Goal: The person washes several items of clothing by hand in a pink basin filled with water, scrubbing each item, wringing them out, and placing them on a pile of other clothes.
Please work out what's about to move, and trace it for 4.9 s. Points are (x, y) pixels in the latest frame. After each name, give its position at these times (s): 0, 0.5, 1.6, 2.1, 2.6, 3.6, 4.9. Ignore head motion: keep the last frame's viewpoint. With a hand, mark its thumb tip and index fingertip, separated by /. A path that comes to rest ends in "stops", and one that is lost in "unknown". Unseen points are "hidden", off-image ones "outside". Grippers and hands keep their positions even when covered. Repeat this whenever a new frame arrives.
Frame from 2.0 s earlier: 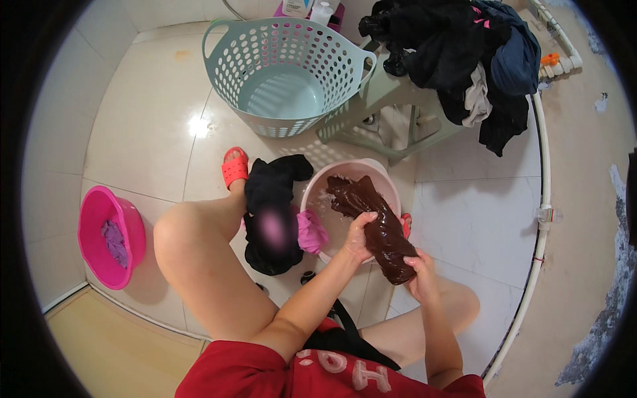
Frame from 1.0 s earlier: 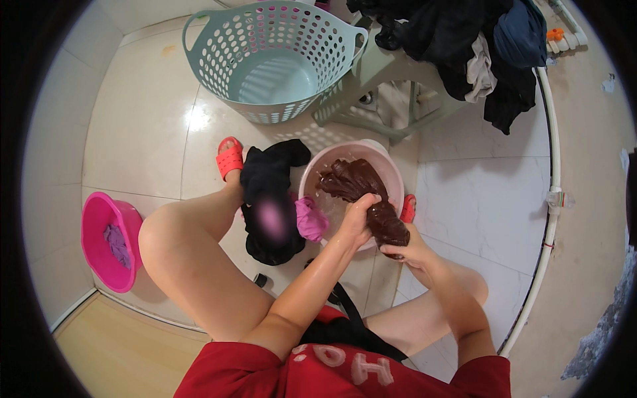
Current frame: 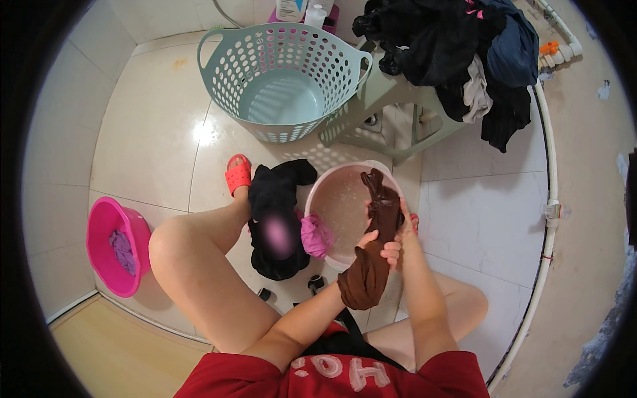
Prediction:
brown garment: (376, 239) (368, 245) (381, 289) (375, 332) (344, 266) (539, 26) (527, 30)
pink garment: (316, 236) (316, 236) (316, 236) (316, 236) (316, 236) (316, 236) (326, 243)
left hand: (374, 230)/(391, 235) (392, 252)/(383, 249) (381, 272)/(390, 266) (390, 285)/(391, 282) (336, 216)/(338, 217) (424, 93)/(415, 82) (302, 218)/(293, 223)
right hand: (400, 201)/(373, 203) (367, 229)/(374, 216) (417, 227)/(393, 203) (374, 259)/(380, 248) (376, 243)/(355, 239) (527, 87)/(530, 84) (317, 264)/(330, 231)

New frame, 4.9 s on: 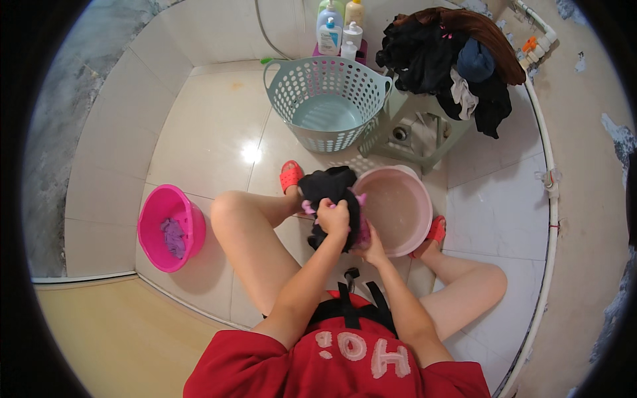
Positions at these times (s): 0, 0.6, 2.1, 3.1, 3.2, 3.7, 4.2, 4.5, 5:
black garment with beige trim: (330, 199) (457, 206) (388, 208) (385, 211) (389, 206) (395, 196) (390, 213) (391, 212) (394, 201)
pink garment: (361, 224) (495, 207) (411, 211) (370, 220) (370, 215) (393, 194) (362, 206) (385, 201) (387, 221)
left hand: (343, 204)/(336, 208) (457, 228)/(446, 225) (373, 224)/(374, 211) (355, 200)/(355, 201) (356, 193)/(357, 194) (384, 211)/(380, 194) (390, 211)/(391, 200) (386, 203)/(380, 187) (386, 247)/(381, 244)
right hand: (353, 249)/(366, 221) (441, 234)/(450, 217) (373, 225)/(376, 219) (412, 223)/(412, 224) (420, 216)/(420, 215) (393, 204)/(399, 189) (402, 217)/(405, 220) (405, 232)/(405, 235) (380, 204)/(383, 197)

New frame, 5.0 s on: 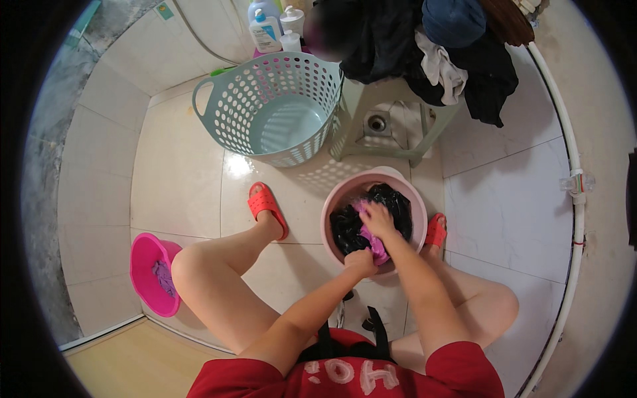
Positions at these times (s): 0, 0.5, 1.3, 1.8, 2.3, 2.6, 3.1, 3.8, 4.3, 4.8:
black garment with beige trim: (373, 219) (381, 217) (369, 223) (424, 218) (409, 213) (387, 220) (376, 231) (409, 229) (386, 246) (407, 261)
pink garment: (372, 237) (370, 224) (368, 223) (357, 255) stops
left hand: (376, 265)/(370, 261) (360, 233)/(349, 215) (366, 238)/(358, 232) (394, 200)/(405, 186) (405, 197)/(413, 178) (368, 218)/(372, 208) (368, 227)/(372, 205) (414, 210)/(404, 205) (405, 239)/(400, 228) (344, 223)/(385, 227)
right hand: (363, 215)/(366, 205) (366, 239)/(374, 228) (383, 227)/(390, 219) (458, 247)/(462, 224) (442, 211)/(448, 198) (414, 223)/(420, 213) (373, 221)/(387, 205) (426, 224)/(439, 222) (393, 244)/(407, 221) (439, 314)/(464, 270)

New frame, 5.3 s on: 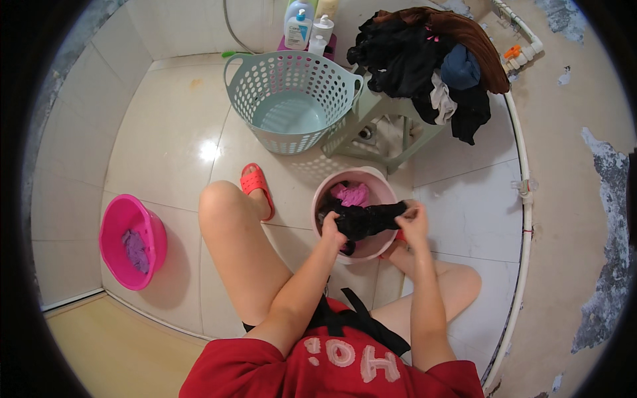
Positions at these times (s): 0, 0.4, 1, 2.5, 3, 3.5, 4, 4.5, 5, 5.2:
black garment with beige trim: (366, 219) (355, 225) (370, 223) (372, 214) (373, 237) (370, 236) (360, 235) (365, 251) (370, 256) (371, 266)
left hand: (338, 210)/(344, 210) (344, 228)/(354, 231) (357, 203)/(380, 206) (371, 209)/(388, 216) (371, 214)/(381, 220) (394, 241)/(391, 244) (379, 245)/(344, 218) (383, 240)/(380, 223) (378, 227)/(394, 238) (396, 240)/(399, 241)
right hand: (400, 219)/(408, 207) (351, 256)/(340, 230) (393, 254)/(397, 235) (392, 259)/(373, 258) (403, 227)/(381, 214) (370, 214)/(369, 208) (365, 220)/(390, 199) (387, 213)/(378, 197) (395, 205)/(388, 188) (373, 207)/(384, 198)

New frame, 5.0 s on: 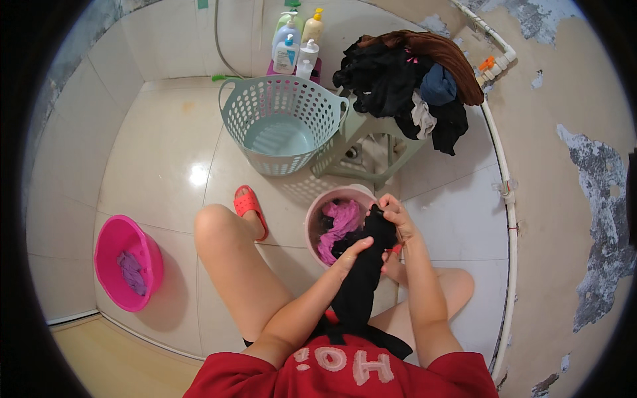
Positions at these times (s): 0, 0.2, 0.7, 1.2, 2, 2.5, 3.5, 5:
black garment with beige trim: (366, 264) (368, 273) (360, 263) (342, 225) (460, 59) (457, 69) stops
black garment: (338, 239) (338, 239) (338, 239) (338, 239) (338, 239) (338, 239) (338, 242) (419, 218)
pink garment: (339, 224) (339, 224) (339, 224) (339, 224) (339, 224) (339, 224) (349, 222) (357, 203)
left hand: (371, 238)/(386, 247) (388, 248)/(391, 250) (368, 239)/(362, 236) (321, 199)/(325, 203) (391, 125)/(391, 123) (341, 194)/(343, 192) (323, 247)/(313, 248) (355, 234)/(346, 214)
right hand: (385, 216)/(378, 201) (365, 220)/(374, 211) (343, 221)/(347, 217) (368, 244)/(349, 252) (458, 76)/(435, 81) (431, 127)/(429, 119) (334, 230)/(335, 211) (459, 208)/(475, 201)

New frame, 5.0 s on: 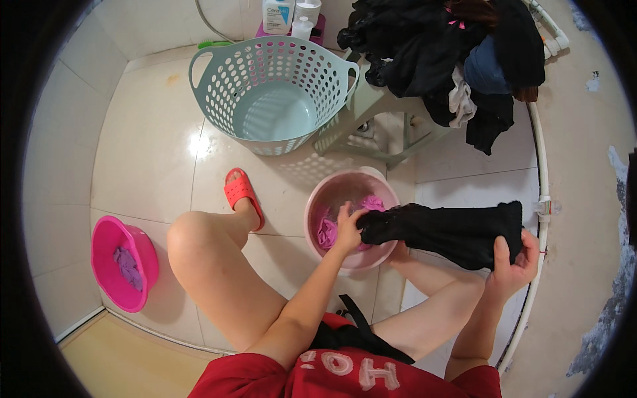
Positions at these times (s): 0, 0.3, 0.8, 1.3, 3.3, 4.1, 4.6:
black garment: (443, 231) (386, 214) (343, 215) (337, 215) (386, 249) (354, 227) (373, 232)
left hand: (363, 226)/(355, 202) (337, 209)/(342, 210) (338, 228)/(322, 217) (330, 222)/(318, 217) (333, 209)/(359, 213) (344, 227)/(354, 233) (348, 205)/(378, 208)
right hand: (496, 239)/(516, 233) (423, 204)/(434, 202) (333, 225)/(335, 211) (339, 218)/(342, 224) (426, 273)/(417, 259) (365, 244)/(356, 233) (382, 261)/(396, 248)

